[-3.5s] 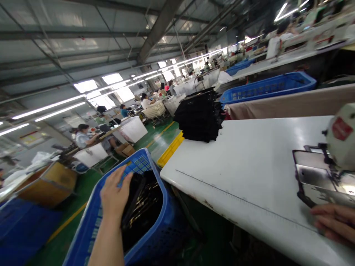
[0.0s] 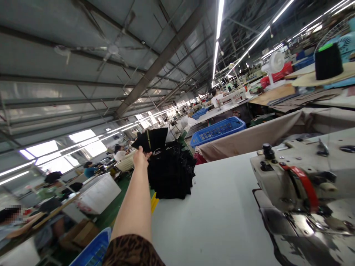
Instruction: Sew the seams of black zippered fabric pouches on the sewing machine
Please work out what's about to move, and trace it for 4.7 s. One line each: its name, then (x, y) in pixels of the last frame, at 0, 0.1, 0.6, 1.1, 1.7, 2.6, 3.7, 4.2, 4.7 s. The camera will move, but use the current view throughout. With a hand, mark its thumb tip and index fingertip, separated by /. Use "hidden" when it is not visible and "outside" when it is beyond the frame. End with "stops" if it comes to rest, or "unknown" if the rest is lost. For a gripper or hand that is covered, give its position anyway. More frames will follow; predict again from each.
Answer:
black zippered fabric pouch: (151, 140) (145, 139) outside outside outside outside outside outside outside
left hand: (144, 144)/(148, 147) (140, 140)/(142, 148) outside outside outside outside outside (260, 263)/(251, 259) outside

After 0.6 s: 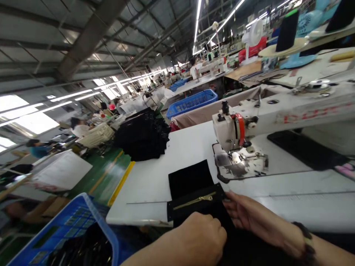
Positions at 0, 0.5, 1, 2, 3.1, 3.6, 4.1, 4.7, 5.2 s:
black zippered fabric pouch: (197, 199) (208, 205) (216, 227) (217, 221) (205, 206) (199, 203) (202, 200) (204, 195) (207, 193)
left hand: (222, 245)/(218, 240) (216, 218)/(209, 191) (216, 214)/(218, 198) (218, 187)/(217, 188) (203, 178)/(199, 182) (204, 174)/(199, 176) (209, 177)/(207, 177) (210, 171)/(206, 172) (214, 169)/(208, 169)
right hand: (225, 193)/(221, 201) (223, 204)/(217, 206) (228, 201)/(228, 206) (224, 192)/(233, 201) (224, 192)/(239, 196) (228, 198)/(231, 198) (221, 188)/(233, 199) (224, 181)/(232, 193) (238, 187)/(226, 179)

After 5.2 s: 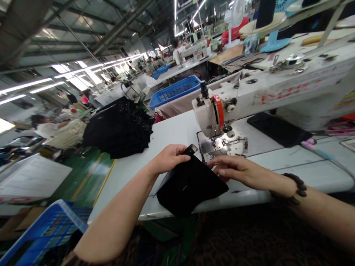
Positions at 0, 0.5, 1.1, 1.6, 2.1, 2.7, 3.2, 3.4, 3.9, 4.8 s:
black zippered fabric pouch: (189, 184) (191, 187) (194, 182) (188, 181) (202, 157) (204, 161) stops
left hand: (195, 159)/(190, 159) (199, 162)/(197, 162) (203, 157)/(204, 159) (196, 157)/(196, 158) unknown
right hand: (218, 174)/(208, 167) (217, 175)/(207, 172) (222, 173)/(214, 174) (210, 170)/(206, 170) (223, 152)/(219, 154) (225, 152)/(220, 156) (224, 152)/(220, 157) (225, 153)/(219, 157) stops

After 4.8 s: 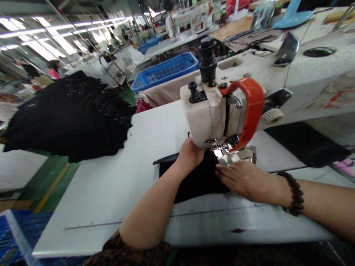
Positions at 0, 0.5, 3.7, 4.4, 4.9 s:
black zippered fabric pouch: (194, 177) (194, 175) (192, 172) (183, 161) (182, 159)
left hand: (203, 144)/(205, 144) (202, 143)/(205, 143) (198, 141)/(203, 139) (214, 177)/(215, 172) (208, 164)/(213, 164)
right hand: (227, 175)/(219, 177) (225, 174)/(218, 175) (238, 179)/(225, 165) (224, 153)/(225, 152) (227, 173)/(225, 172)

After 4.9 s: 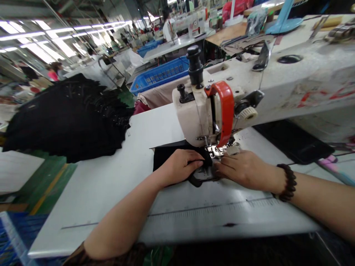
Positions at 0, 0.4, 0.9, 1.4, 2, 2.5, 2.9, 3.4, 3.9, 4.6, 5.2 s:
left hand: (202, 162)/(207, 162) (203, 166)/(205, 163) (202, 172)/(204, 170) (197, 158)/(200, 160) (209, 176)/(212, 172) (210, 176)/(213, 172) (208, 177)/(212, 172) (205, 169)/(209, 165) stops
right hand: (219, 170)/(218, 169) (217, 160)/(216, 159) (218, 168)/(216, 167) (216, 175)/(211, 173) (225, 185)/(227, 183) (225, 186)/(226, 184) (225, 189)/(225, 186) (221, 184)/(219, 176) (223, 184)/(218, 175) (221, 181)/(222, 176) (218, 166)/(215, 168)

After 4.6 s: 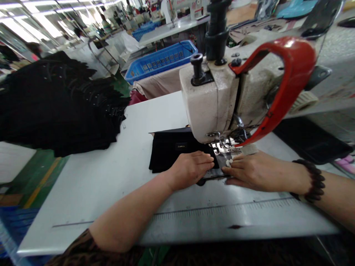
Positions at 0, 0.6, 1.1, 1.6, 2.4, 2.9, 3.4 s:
black zippered fabric pouch: (181, 150) (181, 150) (181, 149) (180, 146) (178, 141) (177, 138) (176, 139)
left hand: (211, 168)/(214, 165) (211, 166)/(215, 165) (211, 170)/(215, 167) (208, 167)/(213, 164) (206, 158)/(212, 156) (204, 152)/(209, 149) (202, 149)/(208, 146)
right hand: (227, 180)/(227, 175) (226, 165)/(220, 166) (226, 169)/(219, 167) (228, 165)/(219, 163) (224, 158)/(217, 156) stops

